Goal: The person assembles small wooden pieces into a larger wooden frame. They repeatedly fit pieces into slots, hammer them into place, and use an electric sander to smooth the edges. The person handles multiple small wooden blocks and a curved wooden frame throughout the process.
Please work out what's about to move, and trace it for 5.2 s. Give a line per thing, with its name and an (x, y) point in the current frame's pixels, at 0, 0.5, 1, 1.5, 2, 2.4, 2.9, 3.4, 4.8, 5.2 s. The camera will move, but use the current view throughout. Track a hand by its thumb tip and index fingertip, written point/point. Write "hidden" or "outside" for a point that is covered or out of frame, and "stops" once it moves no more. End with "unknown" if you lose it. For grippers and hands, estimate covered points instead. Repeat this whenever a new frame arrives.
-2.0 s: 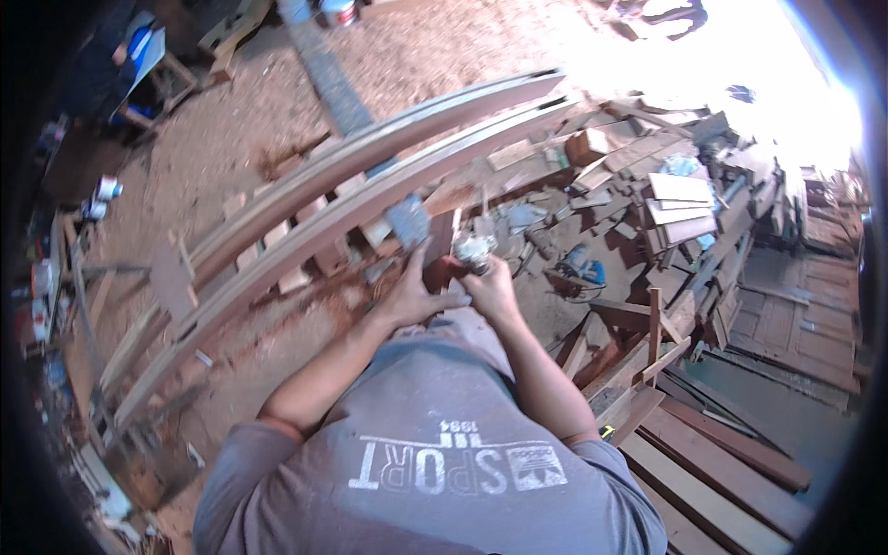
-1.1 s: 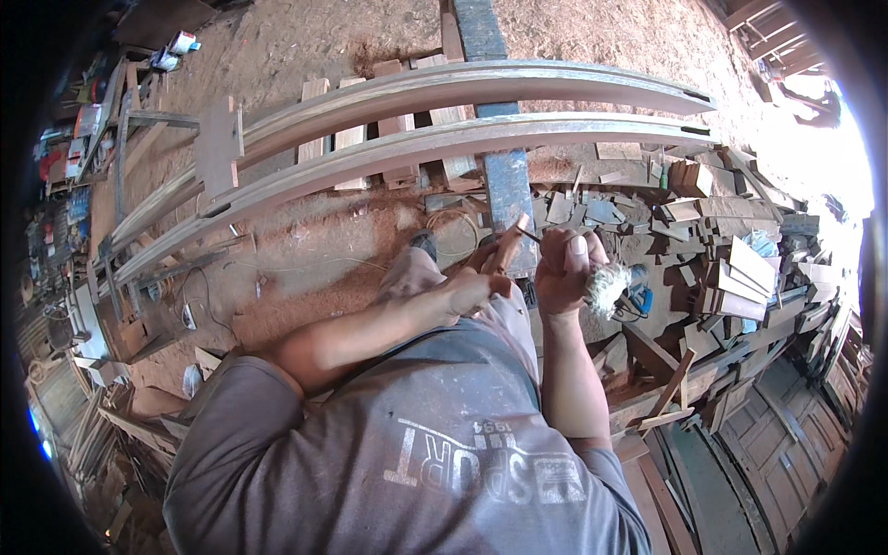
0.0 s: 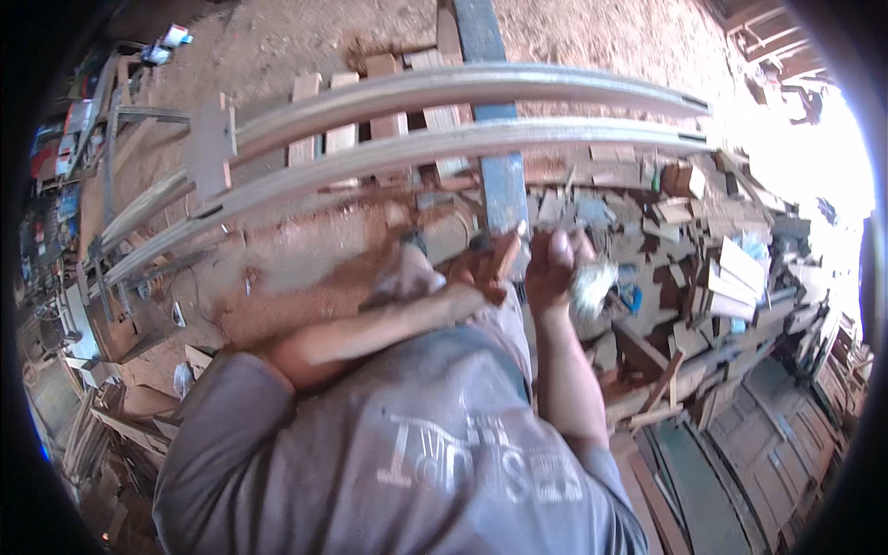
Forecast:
chisel with frayed handle: (580, 277) (630, 305) (573, 286) (628, 317) (582, 284) (572, 285) (615, 336) (574, 279) (535, 282) (577, 208)
left hand: (502, 293)/(495, 253) (502, 300)/(499, 266) (493, 297)/(493, 254) (501, 290)/(502, 258) (499, 282)/(498, 246) (500, 304)/(497, 269) (501, 295)/(496, 258) (499, 274)/(494, 245) (504, 282)/(507, 252) (497, 265)/(492, 264)
right hand: (548, 235)/(550, 256) (612, 270)/(602, 283) (546, 239)/(554, 264) (609, 270)/(605, 293) (551, 235)/(557, 254) (534, 256)/(533, 263) (602, 299)/(577, 299) (544, 232)/(547, 256) (517, 238)/(525, 231) (563, 168)/(552, 190)

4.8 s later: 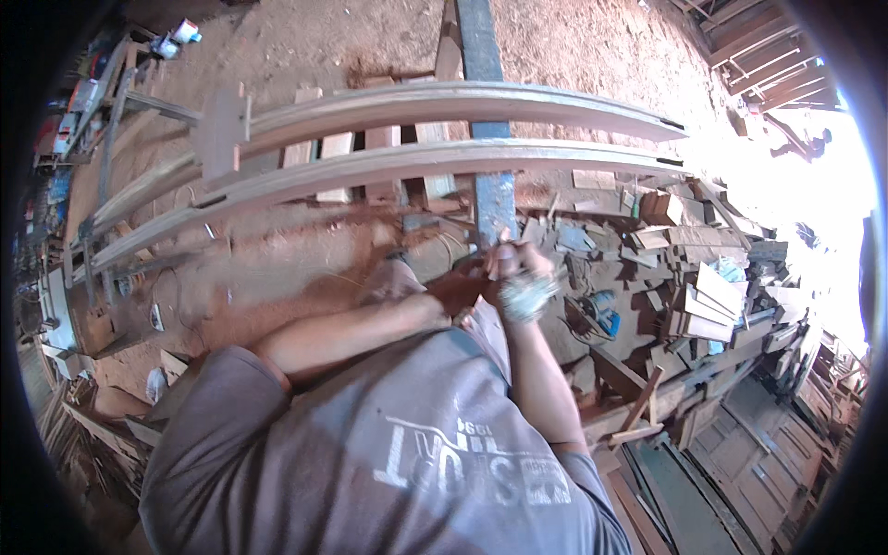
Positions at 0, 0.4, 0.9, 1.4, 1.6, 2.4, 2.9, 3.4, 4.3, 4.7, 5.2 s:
notched flat wooden piece: (479, 275) (479, 265) (406, 210) (370, 207) (391, 193) (561, 144) (663, 174) (680, 132) (676, 140) (670, 148) (666, 152)
chisel with frayed handle: (523, 287) (563, 217) (497, 194) (484, 196) (496, 198) (506, 249) stops
left hand: (491, 291)/(494, 266) (485, 275)/(480, 276) (411, 269)/(381, 178) (382, 264)/(346, 181) (396, 252)/(368, 166) (501, 186)/(572, 113) (648, 162)/(699, 121) (669, 142)/(657, 130) (660, 153)/(660, 141) (654, 161)/(658, 141) (650, 160)/(651, 144)
right hand: (506, 248)/(513, 243) (549, 184)/(538, 205) (491, 202)/(517, 187) (483, 199)/(505, 182) (502, 206)/(522, 193) (535, 196)/(558, 181) (667, 201)/(670, 182) (681, 151)/(677, 132) (677, 154)/(671, 143) (670, 158)/(667, 146) (677, 159)/(675, 151)

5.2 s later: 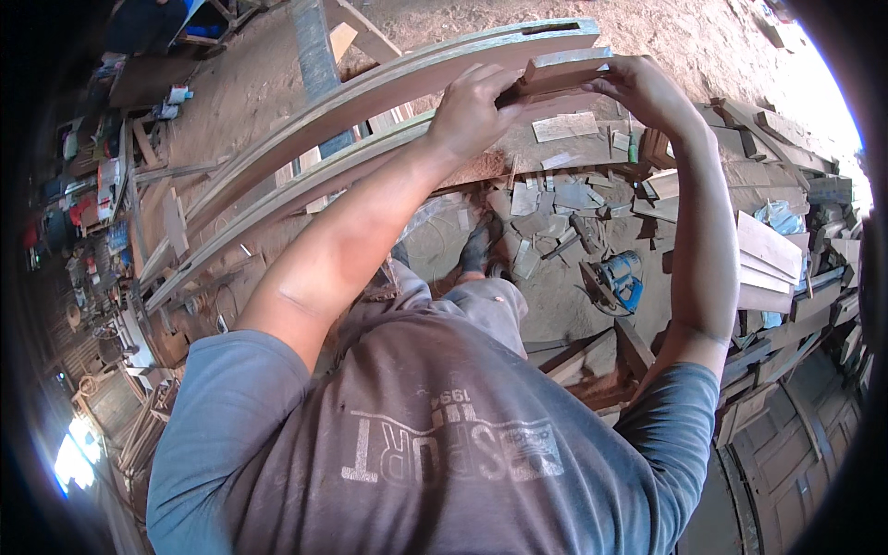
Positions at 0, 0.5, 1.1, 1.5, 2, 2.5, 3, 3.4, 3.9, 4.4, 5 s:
notched flat wooden piece: (562, 76) (542, 66) (545, 73) (557, 102) (553, 114) (547, 100) (552, 105) (556, 95) (515, 53) (494, 262) (366, 416)
left hand: (525, 100)/(517, 77) (514, 100)/(508, 83) (522, 109)/(506, 81) (517, 126)/(515, 91) (513, 129)/(515, 96) (526, 119)/(512, 93) (532, 116)/(514, 98) (548, 107)/(540, 77) (513, 73)/(512, 65) (457, 260)/(483, 250) (371, 403)/(374, 395)
right hand: (591, 80)/(593, 69) (587, 79)/(585, 51) (605, 96)/(607, 74) (525, 253)/(525, 251) (524, 259)/(526, 262) (520, 253)/(523, 257) (530, 263)/(530, 266) (526, 256)/(528, 262) (519, 277)/(516, 283) (508, 346)/(512, 306) (365, 437)/(372, 421)

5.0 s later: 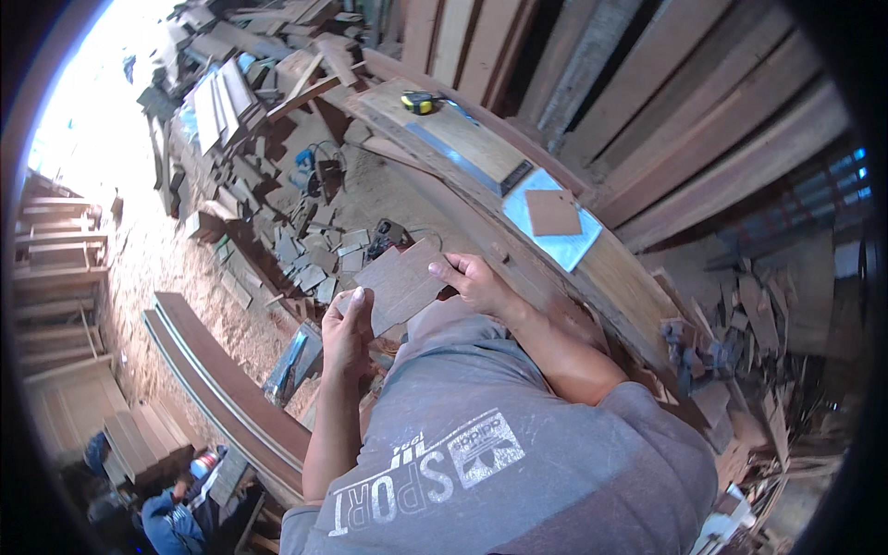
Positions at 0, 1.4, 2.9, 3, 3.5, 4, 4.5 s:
notched flat wooden piece: (402, 283) (583, 303) stops
blue electric planer: hidden (666, 352) (646, 304) (649, 313) (641, 291) (640, 282) (641, 293)
left hand: (359, 290)/(363, 292) (571, 299)/(560, 307) (575, 302)/(563, 314) stops
right hand: (432, 267)/(424, 271) (678, 350)/(675, 356) (647, 297)/(645, 306) (650, 309)/(648, 317) (643, 287)/(640, 295) (640, 281)/(639, 289) (644, 289)/(642, 292)

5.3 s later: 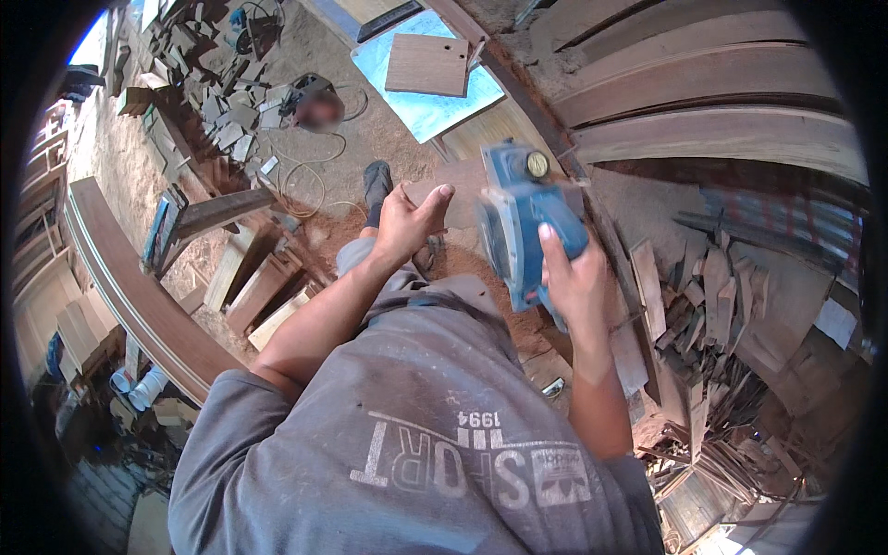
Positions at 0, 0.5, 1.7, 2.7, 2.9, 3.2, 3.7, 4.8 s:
notched flat wooden piece: (452, 191) (432, 199) (224, 219) (67, 242) (65, 225) (68, 220) (73, 215) (75, 202)
blue electric planer: (530, 225) (546, 216) (472, 226) hidden hidden hidden hidden hidden
left hand: (447, 186)/(433, 196) (407, 194)/(397, 195) (192, 234)/(194, 220) (70, 243)/(75, 239) (68, 222)/(72, 222) (71, 216)/(73, 220) (77, 209)/(79, 216) (82, 206)/(78, 213)
right hand: (542, 227)/(548, 236) (556, 202)/(560, 205) (264, 168)/(271, 159) (169, 97)/(179, 100) (197, 84)/(207, 85) (199, 92)/(208, 91) (140, 120)/(148, 119) (74, 191)/(73, 198)

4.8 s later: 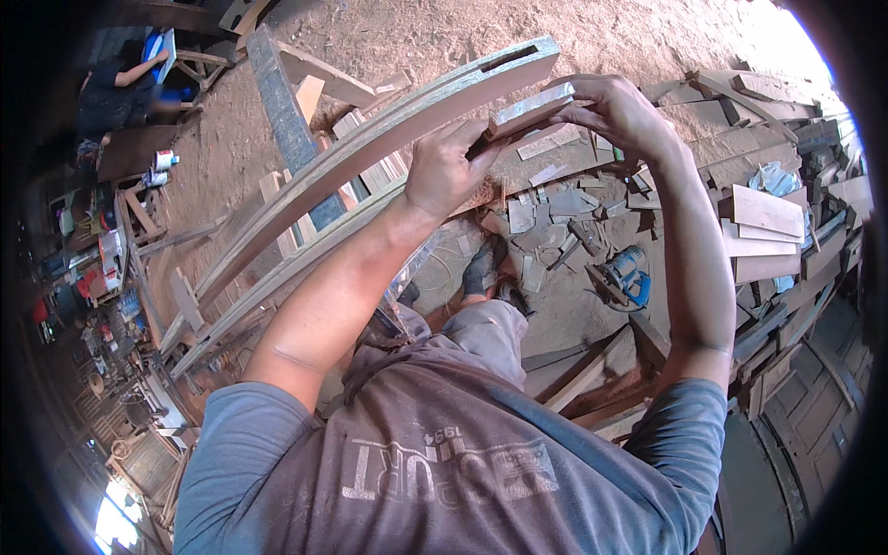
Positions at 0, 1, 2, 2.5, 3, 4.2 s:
notched flat wooden piece: (530, 112) (533, 130) (522, 136) (527, 138) (529, 137) (534, 134)
left hand: (500, 147)/(493, 129) (499, 155)/(491, 136) (501, 158)/(487, 130) (510, 161)/(492, 134) (507, 153)/(495, 139) (515, 158)/(493, 139)
right hand: (559, 114)/(551, 89) (540, 285)/(538, 287) (523, 293)/(520, 295) (526, 297)/(522, 300) (528, 287)/(523, 288) (530, 290)/(526, 291)

